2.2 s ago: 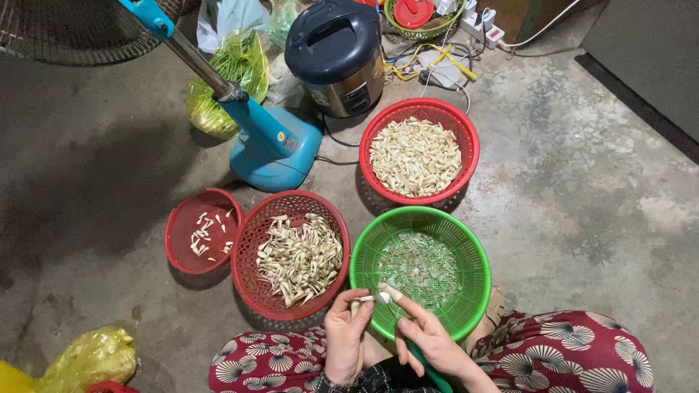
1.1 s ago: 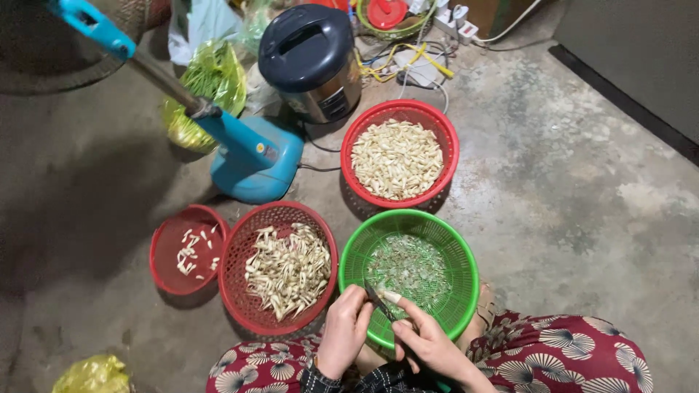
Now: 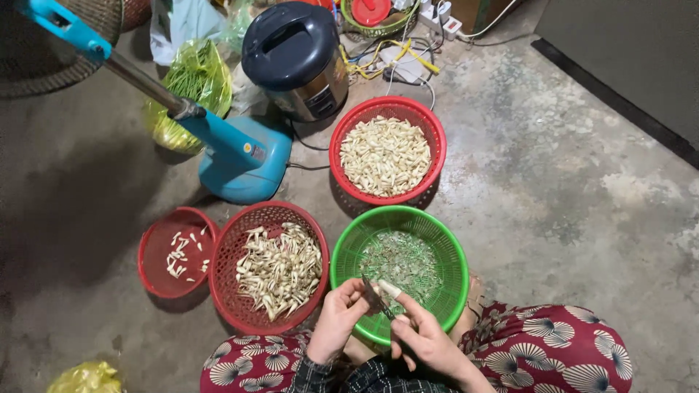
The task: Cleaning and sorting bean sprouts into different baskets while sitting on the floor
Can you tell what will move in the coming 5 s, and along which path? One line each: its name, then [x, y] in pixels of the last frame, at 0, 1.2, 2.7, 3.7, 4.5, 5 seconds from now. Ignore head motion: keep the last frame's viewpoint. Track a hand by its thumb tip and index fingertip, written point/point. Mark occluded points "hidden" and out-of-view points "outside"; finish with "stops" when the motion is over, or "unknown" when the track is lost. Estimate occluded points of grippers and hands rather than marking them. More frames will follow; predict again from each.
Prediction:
green-handled knife: [394, 321] [392, 322] [393, 341] [390, 336] [408, 316] [406, 335]
white sprout: [369, 288] [373, 307] [378, 296] stops
left hand: [370, 301]/[372, 290] [373, 321]/[373, 318] [363, 311]/[360, 304] stops
right hand: [395, 324]/[385, 287] [392, 327]/[382, 302] [388, 328]/[388, 277] [384, 328]/[389, 275] [403, 310]/[397, 276] [400, 312]/[387, 284]

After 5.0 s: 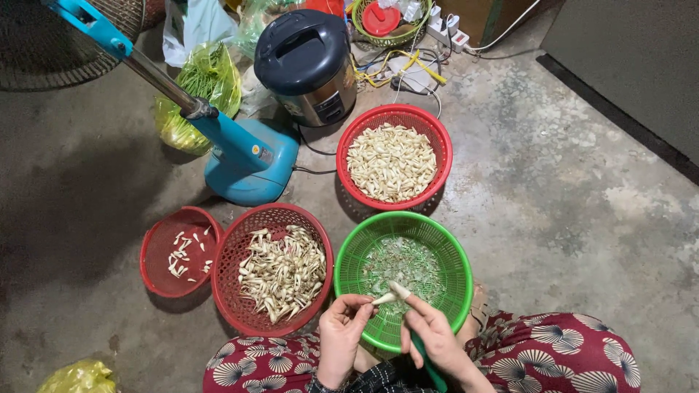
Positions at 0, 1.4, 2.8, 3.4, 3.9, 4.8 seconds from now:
green-handled knife: [414, 336] [409, 324] [391, 329] [392, 325] [404, 340] [407, 325]
left hand: [370, 311]/[370, 301] [365, 310]/[361, 301] stops
right hand: [409, 313]/[395, 285] [407, 314]/[397, 285] [389, 328]/[387, 281] [392, 328]/[392, 280] [398, 320]/[391, 281] [402, 313]/[394, 283]

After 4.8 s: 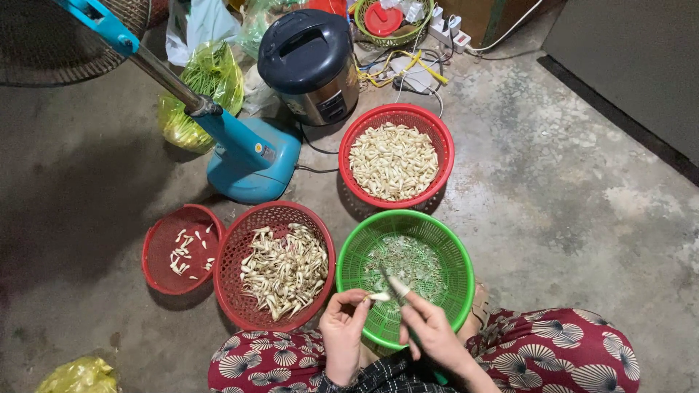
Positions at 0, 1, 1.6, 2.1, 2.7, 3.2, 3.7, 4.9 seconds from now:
green-handled knife: [408, 323] [404, 334] [386, 315] [390, 315] [381, 287] [387, 288] [372, 291] [370, 299]
white sprout: [378, 297] [384, 296] [369, 290] [345, 274] [357, 261] [357, 263] [362, 263] [364, 261]
left hand: [367, 306]/[362, 297] [368, 305]/[361, 299] [355, 303]/[347, 296] [340, 284]/[330, 280] [354, 272]/[347, 260] [356, 273]/[351, 263] [352, 275]/[341, 257] [351, 275]/[344, 265]
right hand: [404, 311]/[395, 282] [396, 321]/[389, 282] [389, 323]/[380, 275] [381, 299]/[378, 253] [380, 283]/[368, 250] [385, 284]/[375, 255] [372, 292]/[374, 246] [373, 292]/[375, 242]

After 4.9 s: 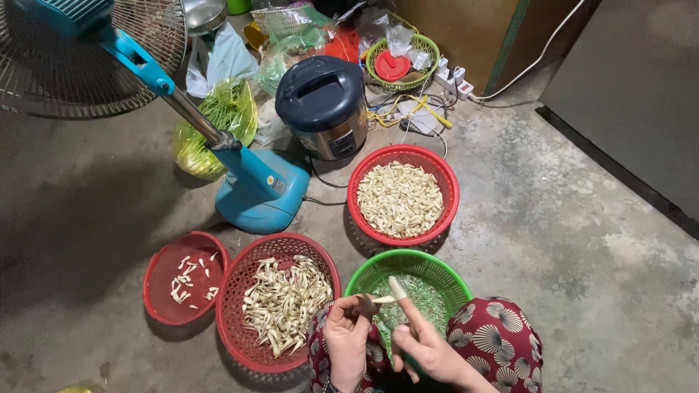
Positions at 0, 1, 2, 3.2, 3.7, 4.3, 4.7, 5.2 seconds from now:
green-handled knife: [391, 341] [392, 332] [390, 334] [448, 337] [462, 308] [399, 301] [409, 323] [408, 325]
white sprout: hidden hidden hidden hidden hidden [328, 252] [355, 311] [368, 294]
left hand: [369, 313]/[362, 303] [369, 318]/[364, 306] [367, 310]/[356, 292] [392, 260]/[390, 229] [278, 288]/[266, 277] [319, 254]/[318, 246] [357, 298]/[363, 291] [374, 304]/[367, 288]
right hand: [394, 333]/[394, 281] [394, 331]/[391, 282] [390, 329]/[385, 284] [450, 312]/[449, 288] [465, 315]/[451, 291] [404, 317]/[393, 272] [410, 317]/[391, 278] [404, 309]/[377, 297]

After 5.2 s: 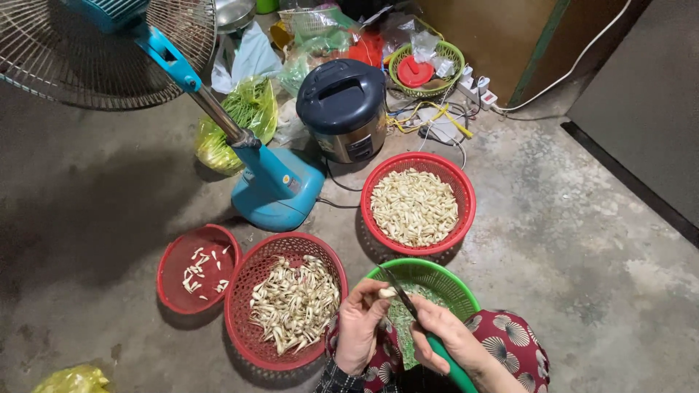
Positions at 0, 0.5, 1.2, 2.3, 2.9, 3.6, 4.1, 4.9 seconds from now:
green-handled knife: [424, 327] [410, 330] [413, 333] [429, 331] [415, 328] [416, 325] [419, 330] [441, 335]
white sprout: [386, 293] [389, 296] [392, 302] [405, 296] [408, 300] [401, 298] [404, 294] [401, 300]
left hand: [391, 304]/[386, 287] [384, 320]/[398, 298] [385, 320]/[393, 305] [386, 309]/[386, 299] [390, 312]/[387, 302] [387, 314]/[384, 304] [384, 309]/[380, 300] [388, 313]/[383, 306]
right hand: [421, 311]/[393, 297] [415, 340]/[400, 297] [416, 341]/[399, 305] [428, 323]/[414, 285] [417, 331]/[421, 274] [420, 334]/[413, 282] [417, 329]/[420, 276] [439, 316]/[423, 286]

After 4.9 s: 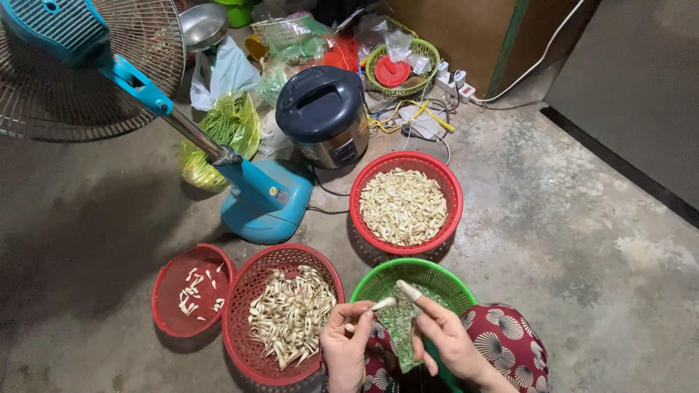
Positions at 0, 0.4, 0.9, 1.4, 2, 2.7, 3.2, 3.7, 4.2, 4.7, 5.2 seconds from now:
green-handled knife: [424, 336] [421, 322] [404, 329] [405, 331] [413, 338] [418, 340] [417, 344] [398, 336] [396, 336] [415, 340] [399, 333]
right hand: [420, 317]/[403, 287] [418, 313]/[410, 279] [404, 329]/[394, 286] [404, 331]/[398, 284] [409, 330]/[393, 289] [414, 328]/[389, 308] [412, 331]/[386, 307] [404, 338]/[394, 288] [401, 335]/[393, 288] [410, 323]/[391, 294] [403, 337]/[385, 298]

